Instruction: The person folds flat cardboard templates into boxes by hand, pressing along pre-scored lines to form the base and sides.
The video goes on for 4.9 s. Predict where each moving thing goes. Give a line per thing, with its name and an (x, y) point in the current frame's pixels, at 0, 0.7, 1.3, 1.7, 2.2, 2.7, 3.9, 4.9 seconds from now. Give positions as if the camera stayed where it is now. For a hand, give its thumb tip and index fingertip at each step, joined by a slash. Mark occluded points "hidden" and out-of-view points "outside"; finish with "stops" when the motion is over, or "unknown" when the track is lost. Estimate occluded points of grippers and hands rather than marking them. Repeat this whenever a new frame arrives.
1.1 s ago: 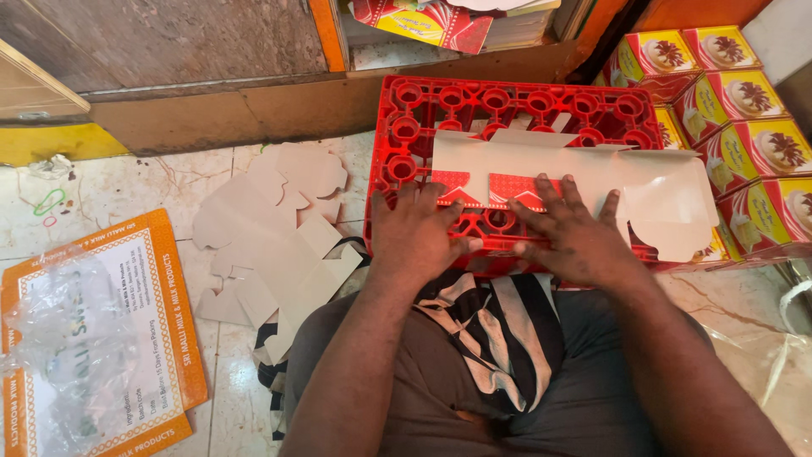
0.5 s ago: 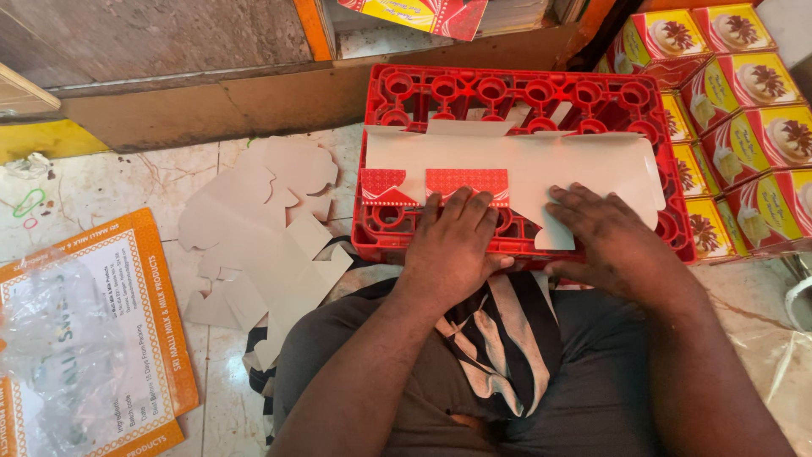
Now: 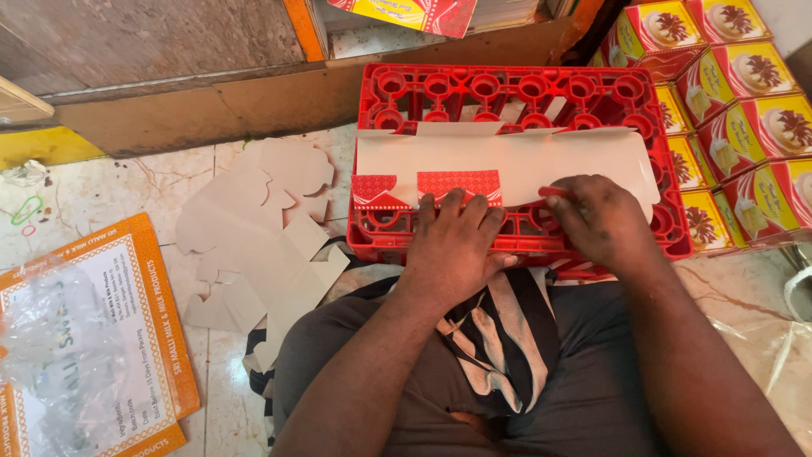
red and white cardboard box template: (504, 169) (497, 172) (489, 164) (453, 164) (452, 162) (456, 161) (531, 159) (516, 143)
left hand: (513, 265)/(498, 209) (526, 267)/(497, 202) (510, 251)/(480, 203) (502, 261)/(491, 207) (511, 256)/(491, 211) (519, 265)/(495, 210) (507, 220)/(487, 190) (511, 250)/(507, 252)
right hand: (549, 203)/(552, 191) (516, 244)/(512, 207) (543, 223)/(557, 192) (550, 259)/(542, 206) (559, 204)/(555, 194) (511, 254)/(514, 196) (524, 311)/(522, 243) (566, 253)/(573, 240)

